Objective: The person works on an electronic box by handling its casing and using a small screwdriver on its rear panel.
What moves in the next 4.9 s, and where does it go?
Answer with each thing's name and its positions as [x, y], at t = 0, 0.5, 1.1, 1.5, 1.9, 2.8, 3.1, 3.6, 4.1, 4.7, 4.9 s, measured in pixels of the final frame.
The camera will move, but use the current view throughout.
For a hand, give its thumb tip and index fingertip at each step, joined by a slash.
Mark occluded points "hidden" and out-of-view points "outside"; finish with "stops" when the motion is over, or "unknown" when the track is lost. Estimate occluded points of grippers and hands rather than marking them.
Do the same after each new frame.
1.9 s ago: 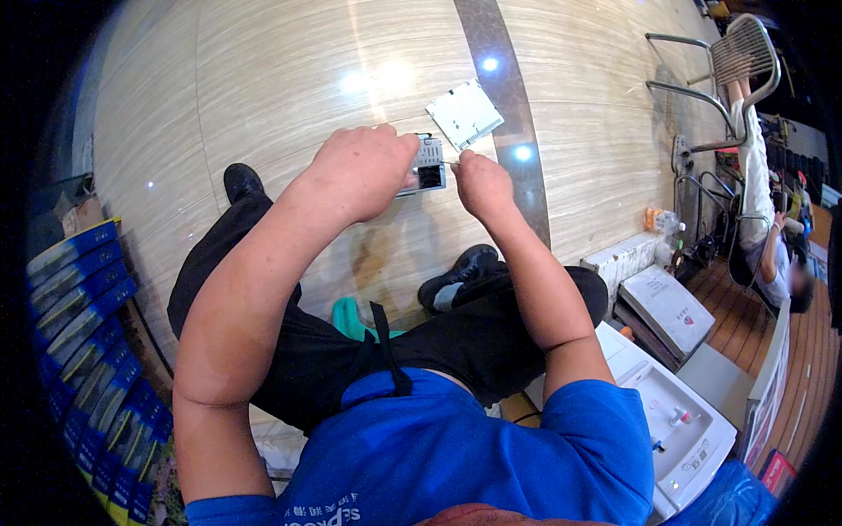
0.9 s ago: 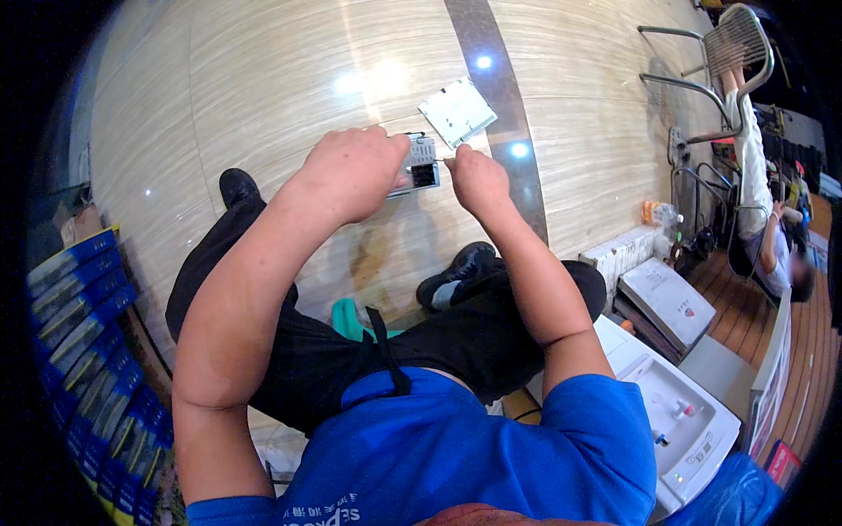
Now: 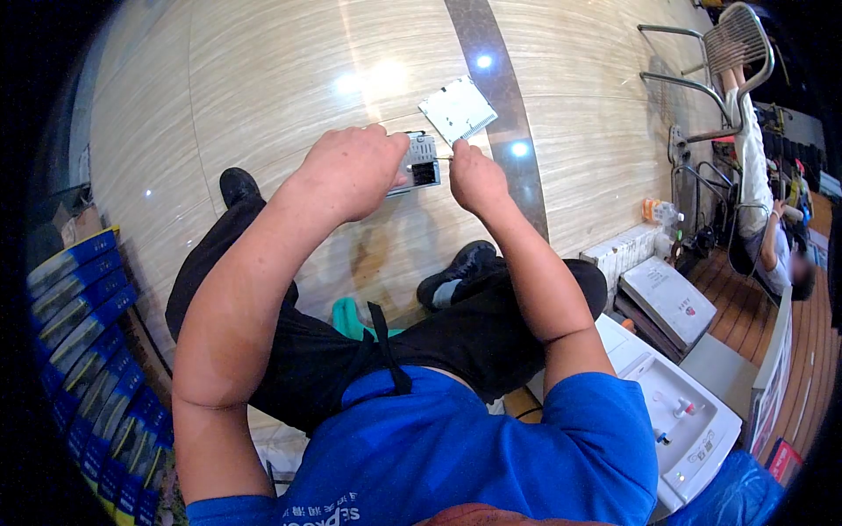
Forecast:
left hand: [397, 179]/[385, 156] [397, 181]/[389, 154] [399, 184]/[395, 154] [406, 190]/[411, 153] [415, 191]/[421, 154] [413, 191]/[414, 155] [410, 190]/[410, 156] [407, 192]/[406, 160] [411, 191]/[403, 159] [416, 195]/[420, 157] [417, 193]/[423, 157]

